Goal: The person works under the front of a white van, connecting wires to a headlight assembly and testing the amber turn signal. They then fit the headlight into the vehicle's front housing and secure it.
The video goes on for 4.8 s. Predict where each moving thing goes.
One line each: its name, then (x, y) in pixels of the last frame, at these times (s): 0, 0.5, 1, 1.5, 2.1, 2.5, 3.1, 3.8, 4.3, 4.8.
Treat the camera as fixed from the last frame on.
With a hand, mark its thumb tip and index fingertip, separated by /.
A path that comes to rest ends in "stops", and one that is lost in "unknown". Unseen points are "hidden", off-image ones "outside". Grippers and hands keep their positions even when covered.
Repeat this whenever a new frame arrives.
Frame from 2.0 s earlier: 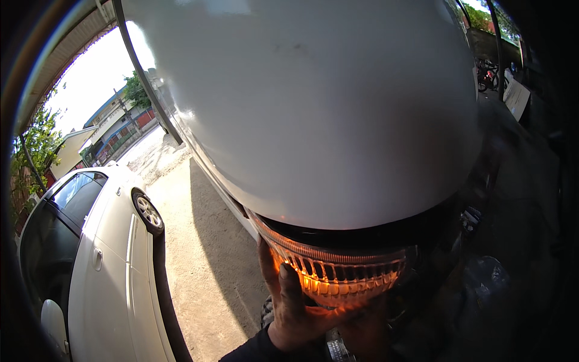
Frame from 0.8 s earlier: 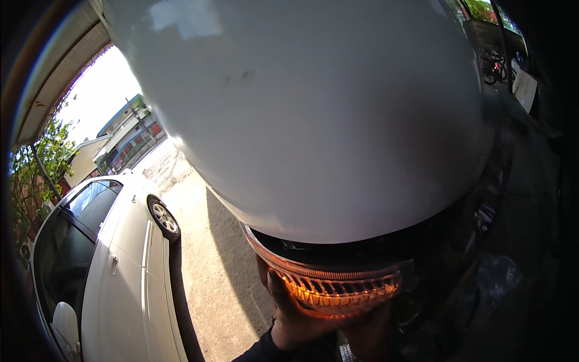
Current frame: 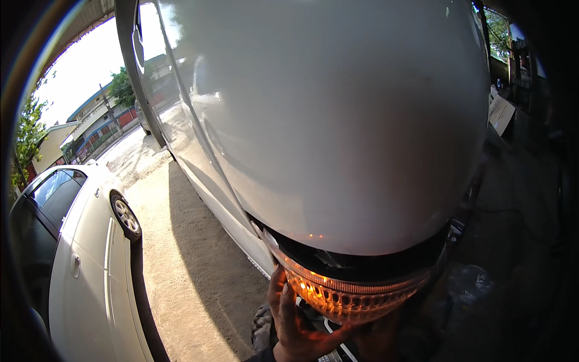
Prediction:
clear ribbed turn signal lamp with amber bulb: (348, 294) (351, 278) (359, 249) (373, 244) (281, 255) (253, 280) (237, 290) (224, 316) hidden hidden
clear headlight with black housing: hidden hidden hidden hidden (419, 262) (419, 262) (419, 262) (402, 251) (413, 250) (407, 251)
left hand: (354, 327)/(281, 284) (351, 315)/(289, 278) (301, 312)/(298, 305) (316, 296)/(327, 291) (286, 288)/(312, 279) (282, 293)/(305, 285) (284, 300)/(298, 292) (271, 305)/(291, 294) unknown
right hand: (344, 329)/(386, 293) (342, 339)/(361, 300) (352, 320)/(369, 292) (371, 307)/(376, 283) (370, 325)/(380, 306) (345, 324)/(343, 313) (330, 287)/(338, 269) (338, 293)/(340, 277) (343, 289)/(348, 272) (335, 294)/(335, 277)

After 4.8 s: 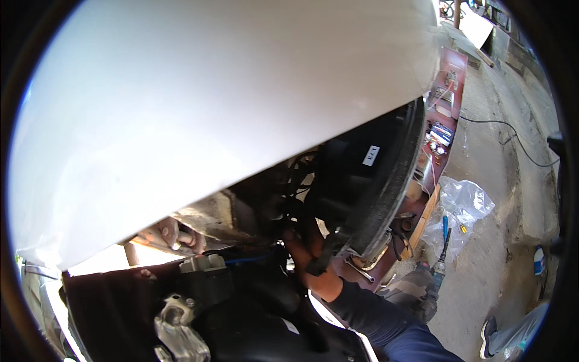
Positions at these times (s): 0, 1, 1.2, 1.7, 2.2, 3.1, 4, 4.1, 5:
clear ribbed turn signal lamp with amber bulb: hidden hidden hidden hidden hidden hidden (179, 281) (179, 279) (193, 241)
clear headlight with black housing: (371, 176) (379, 182) (379, 182) (379, 182) (379, 182) (375, 171) (352, 158) (353, 157) (341, 170)
right hand: (285, 246)/(284, 223) (296, 232)/(288, 211) (295, 225)/(287, 205) (292, 203)/(276, 194) (306, 212)/(287, 207) (297, 230)/(289, 215) (389, 193)/(365, 181) (385, 195)/(365, 182) (373, 213)/(332, 193)

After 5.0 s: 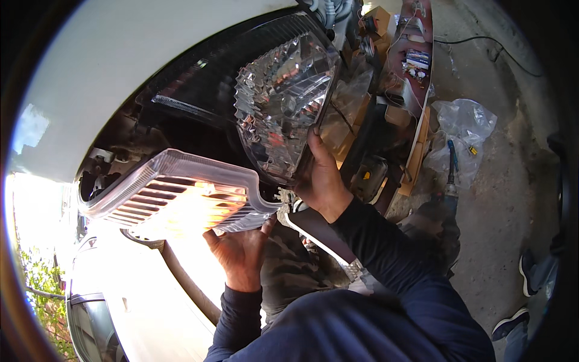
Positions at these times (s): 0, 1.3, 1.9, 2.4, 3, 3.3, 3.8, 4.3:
clear ribbed turn signal lamp with amber bulb: (181, 195) (207, 200) (208, 174) (189, 169) (174, 170) (175, 174) (175, 177) (168, 200)
clear headlight with black housing: (267, 100) (268, 82) (280, 89) (276, 89) (276, 97) (287, 95) (292, 100) (309, 107)
left hand: (199, 220)/(228, 191) (242, 232)/(245, 195) (231, 226)/(241, 200) (217, 227)/(239, 197) (204, 221)/(222, 189) (214, 209)/(219, 183) (204, 205)/(218, 172) (218, 222)/(211, 187)
right hand: (318, 128)/(284, 125) (309, 127)/(280, 124) (305, 139)/(287, 136) (300, 144)/(276, 134) (292, 141)/(270, 141) (288, 140)/(270, 140) (284, 137)/(270, 135) (289, 141)/(276, 139)

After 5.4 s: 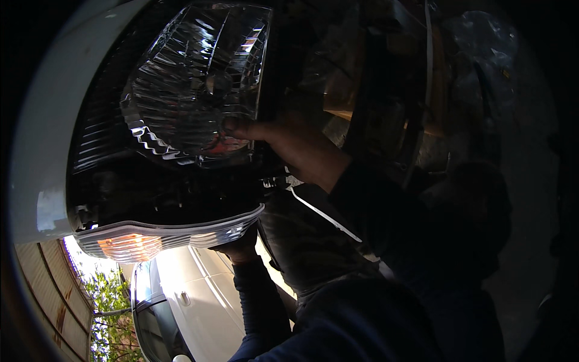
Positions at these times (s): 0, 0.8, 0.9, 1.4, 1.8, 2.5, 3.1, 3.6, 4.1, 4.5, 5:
clear ribbed turn signal lamp with amber bulb: (167, 235) (162, 229) (162, 227) (160, 219) (160, 206) (161, 198) (165, 204) (166, 197) (185, 166) (205, 139) (159, 194)
clear headlight with black housing: (190, 89) (188, 87) (188, 84) (189, 85) (188, 83) (187, 85) (191, 86) (198, 82) (212, 56) (194, 59) hidden
left hand: (199, 237)/(208, 196) (200, 229)/(210, 198) (203, 226)/(209, 195) (194, 232)/(208, 190) (211, 228)/(208, 192) (212, 226)/(217, 197) (219, 226)/(222, 202) (236, 222)/(224, 199) (258, 207)/(236, 185) (264, 202)/(237, 182) (264, 222)/(233, 203)
right hand: (229, 129)/(232, 122) (228, 134)/(229, 121) (226, 130)/(226, 126) (226, 129)/(226, 116) (223, 132)/(225, 115) (221, 130)/(220, 126) (222, 129)/(220, 127) (227, 125)/(221, 128) (259, 111)/(246, 121) (269, 94)/(251, 116) (288, 124)/(290, 124)

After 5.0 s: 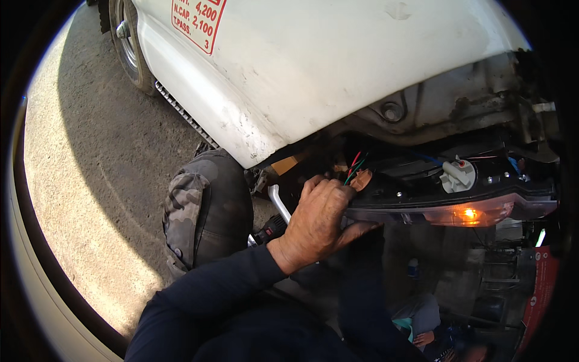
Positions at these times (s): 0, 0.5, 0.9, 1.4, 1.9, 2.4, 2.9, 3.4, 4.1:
clear ribbed turn signal lamp with amber bulb: (443, 195) (438, 213) (435, 215) (442, 224) (399, 235) (374, 229) (349, 223) (340, 211) (339, 203)
clear headlight with black housing: hidden hidden hidden hidden (437, 168) (421, 165) (399, 149) (432, 165) (432, 165)
left hand: (366, 226)/(355, 191) (367, 236)/(364, 202) (366, 239)/(360, 208) (359, 238)/(348, 206) (332, 233)/(329, 208) (312, 223)/(312, 203) (290, 210)/(296, 192) (291, 201)/(303, 186) (287, 191)/(312, 174)
right hand: (385, 184)/(355, 165) (384, 204)/(351, 171) (382, 214)/(354, 170) (386, 203)/(360, 166) (394, 186)/(366, 160) (391, 168)/(361, 149) (376, 163)/(348, 155) (392, 199)/(370, 192) (369, 201)/(373, 189)

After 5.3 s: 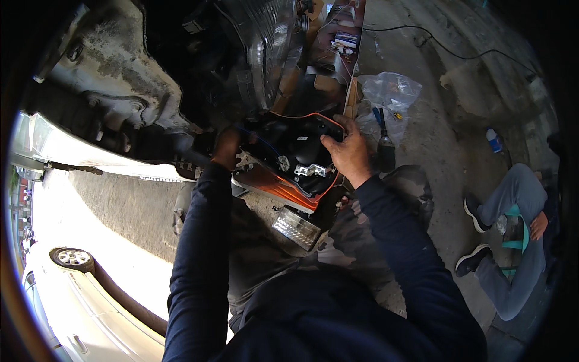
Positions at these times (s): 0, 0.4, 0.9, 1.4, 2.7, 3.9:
clear ribbed turn signal lamp with amber bulb: (294, 156) (292, 158) (291, 144) (287, 140) (285, 157) (271, 159)
left hand: (240, 137)/(242, 128) (232, 120)/(237, 117) (224, 102)/(236, 99) (244, 101)/(243, 102) (252, 120)/(255, 119) (208, 184)/(204, 177)
right hand: (325, 137)/(335, 119) (322, 148)/(331, 129) (310, 155)/(323, 134) (308, 152)/(305, 155) (311, 137)/(316, 135) (420, 151)/(422, 141)

